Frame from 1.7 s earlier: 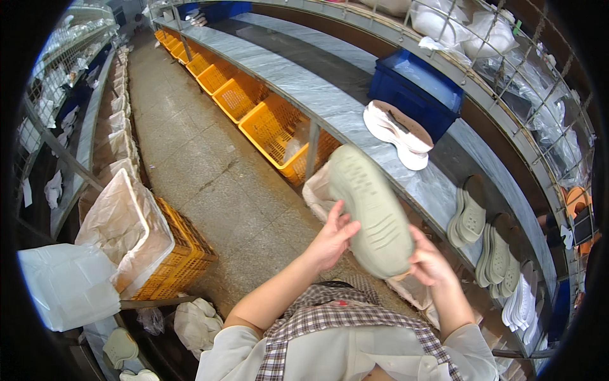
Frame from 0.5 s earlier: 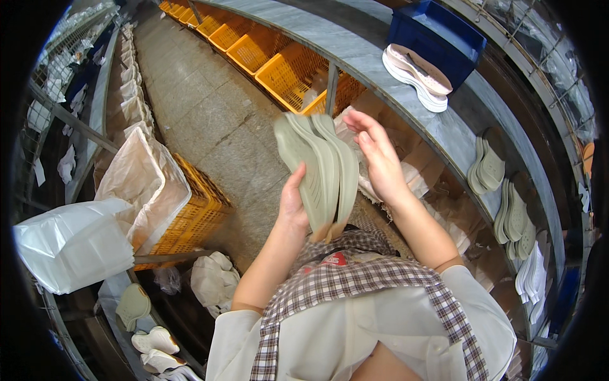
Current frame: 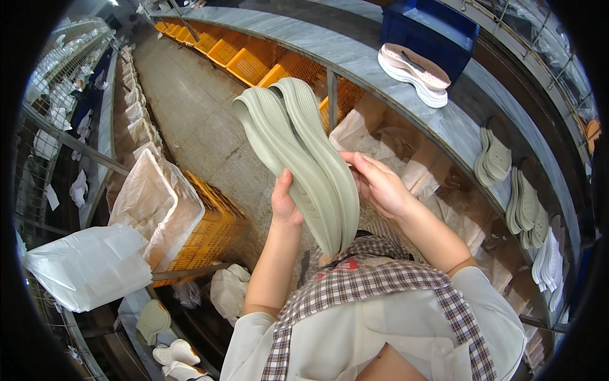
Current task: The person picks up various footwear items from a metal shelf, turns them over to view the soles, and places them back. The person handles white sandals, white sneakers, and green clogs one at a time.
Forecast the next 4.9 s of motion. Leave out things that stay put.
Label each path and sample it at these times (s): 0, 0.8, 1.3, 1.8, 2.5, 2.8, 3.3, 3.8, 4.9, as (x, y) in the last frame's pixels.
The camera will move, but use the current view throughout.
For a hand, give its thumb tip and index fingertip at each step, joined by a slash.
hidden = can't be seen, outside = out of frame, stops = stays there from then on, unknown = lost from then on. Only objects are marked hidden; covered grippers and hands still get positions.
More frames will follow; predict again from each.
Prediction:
green shoe sole with tan tread: (293, 171) (237, 160) (198, 233) (281, 74) (365, 15) (329, 93) (299, 116) (298, 142) (292, 143)
green shoe sole with tan tread: (325, 157) (280, 127) (238, 190) (313, 66) (376, 5) (370, 58) (367, 101) (368, 123) (364, 129)
left hand: (283, 170)/(310, 154) (289, 184)/(286, 164) (274, 188)/(280, 171) (276, 185)/(289, 177) (281, 183)/(294, 174) (281, 176)/(298, 169) (261, 167)/(288, 148) (272, 163)/(290, 145) (271, 171)/(304, 158)
right hand: (357, 152)/(331, 155) (323, 204)/(312, 153) (321, 183)/(303, 156) (326, 191)/(307, 178) (337, 218)/(327, 173) (354, 186)/(336, 160) (401, 151)/(363, 146) (403, 162)/(365, 157) (400, 183)/(362, 169)

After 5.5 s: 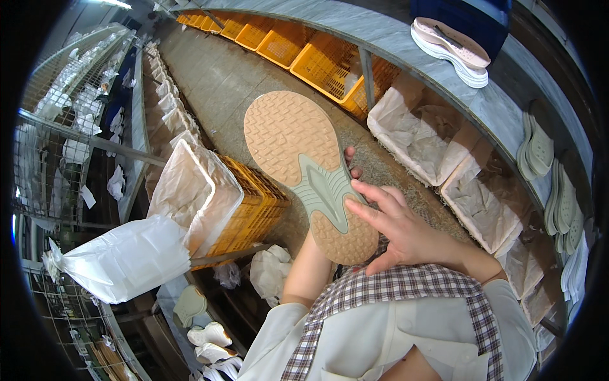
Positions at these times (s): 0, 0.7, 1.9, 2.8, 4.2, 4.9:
green shoe sole with tan tread: (310, 176) (365, 176) (523, 139) (492, 83) hidden hidden
green shoe sole with tan tread: (369, 146) (343, 164) (525, 127) (494, 74) hidden hidden
left hand: (303, 171)/(344, 149) (380, 161)/(369, 136) (428, 281)/(435, 274) (370, 234)/(374, 219) (238, 115)/(242, 118) (236, 120)/(240, 121)
right hand: (367, 277)/(352, 202) (427, 194)/(412, 165) (519, 148)/(501, 138) (400, 146)/(399, 152) (229, 76)/(229, 76) (230, 87)/(236, 87)

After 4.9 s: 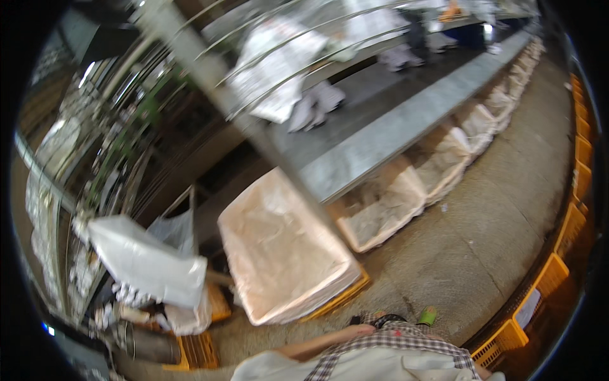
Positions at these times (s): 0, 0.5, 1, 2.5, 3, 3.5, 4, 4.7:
left hand: (372, 333)/(376, 332) (392, 332)/(392, 332) (383, 349)/(381, 351) (386, 344)/(382, 350) (405, 321)/(401, 327) (384, 314)/(384, 318) (382, 303)/(380, 301) (389, 294)/(388, 288)
right hand: (424, 338)/(422, 342) (440, 314)/(441, 317) (425, 344)/(428, 355) (429, 339)/(431, 351) (439, 301)/(441, 297) (398, 290)/(401, 282) (393, 300)/(396, 292) (396, 308)/(399, 302)

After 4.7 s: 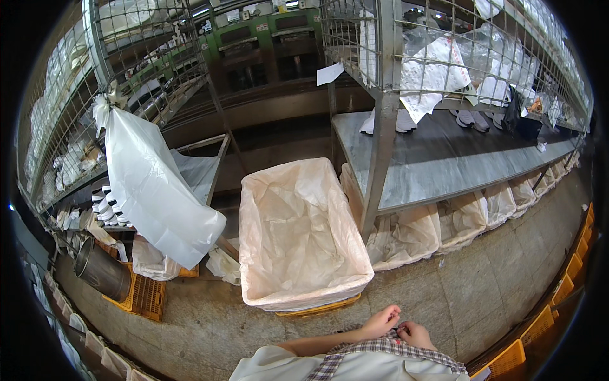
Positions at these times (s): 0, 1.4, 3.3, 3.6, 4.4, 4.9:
white shoe sole with black tread: (370, 123) (370, 123) hidden hidden (475, 195) (487, 218)
white shoe sole with black tread: (388, 131) (388, 131) hidden hidden (495, 197) (508, 211)
left hand: (398, 317)/(398, 312) (402, 320)/(402, 312) (346, 133)/(332, 138) (351, 143)/(339, 146) (487, 209)/(474, 194) (499, 230)/(490, 214)
right hand: (398, 333)/(401, 328) (406, 336)/(407, 332) (452, 275)/(452, 271) (446, 270)/(445, 266) (498, 203)/(480, 201) (516, 215)/(498, 207)

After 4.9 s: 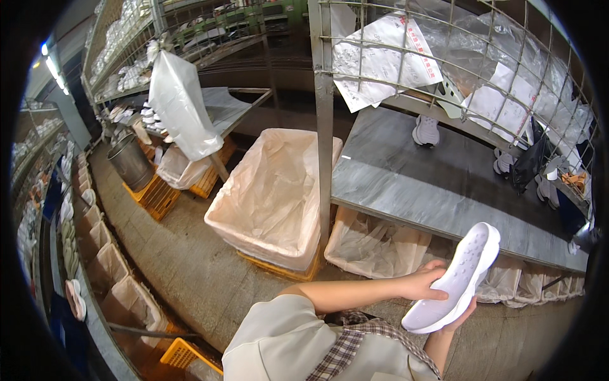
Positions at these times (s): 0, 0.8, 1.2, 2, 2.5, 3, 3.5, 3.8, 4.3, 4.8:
white shoe sole with black tread: (451, 278) (372, 244) (376, 257) (401, 289) (425, 282) (432, 274) (442, 276) (442, 283) (447, 291) (439, 274)
white shoe sole with black tread: (472, 286) (393, 264) (388, 276) (409, 308) (440, 303) (458, 287) (470, 279) (470, 291) (452, 312) (452, 292)
left hand: (442, 297)/(448, 274) (386, 246)/(397, 255) (381, 259)/(392, 271) (393, 282)/(398, 293) (410, 279)/(421, 270) (403, 281)/(421, 263) (398, 285)/(417, 261) (419, 278)/(434, 258) (439, 292)/(444, 299) (422, 269)/(426, 270)
right hand: (477, 296)/(463, 272) (423, 263)/(394, 251) (420, 273)/(389, 263) (431, 301)/(403, 287) (438, 318)/(434, 289) (408, 312)/(429, 291) (400, 315)/(428, 292) (408, 308)/(438, 292) (434, 314)/(439, 294) (442, 322)/(432, 293)

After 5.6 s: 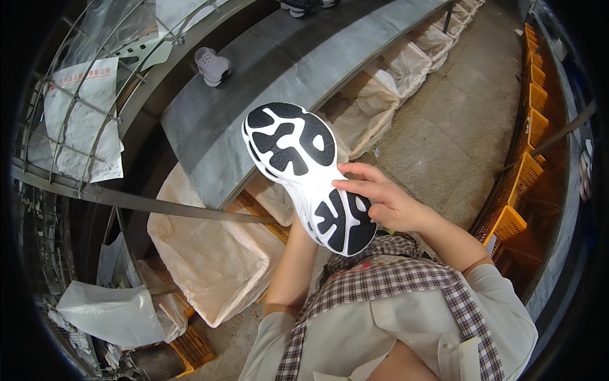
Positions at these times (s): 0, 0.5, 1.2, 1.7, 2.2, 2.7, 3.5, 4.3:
white shoe sole with black tread: (290, 189) (282, 181) (284, 181) (284, 184) (303, 177) (349, 187) (328, 154) (221, 159)
white shoe sole with black tread: (310, 176) (306, 169) (391, 132) (386, 136) (336, 166) (370, 159) (357, 177) (237, 173)
left hand: (303, 166)/(329, 162) (297, 164)/(323, 159) (282, 174)/(310, 161) (281, 176)/(312, 165) (308, 173)/(315, 157) (345, 192)/(317, 161) (331, 163)/(309, 155) (200, 104)/(185, 105)
right hand: (365, 215)/(341, 185) (342, 235)/(343, 179) (432, 167)/(398, 139) (427, 176)/(391, 143) (370, 229)/(360, 179) (371, 211)/(362, 173) (395, 161)/(384, 145) (376, 172)/(375, 169)

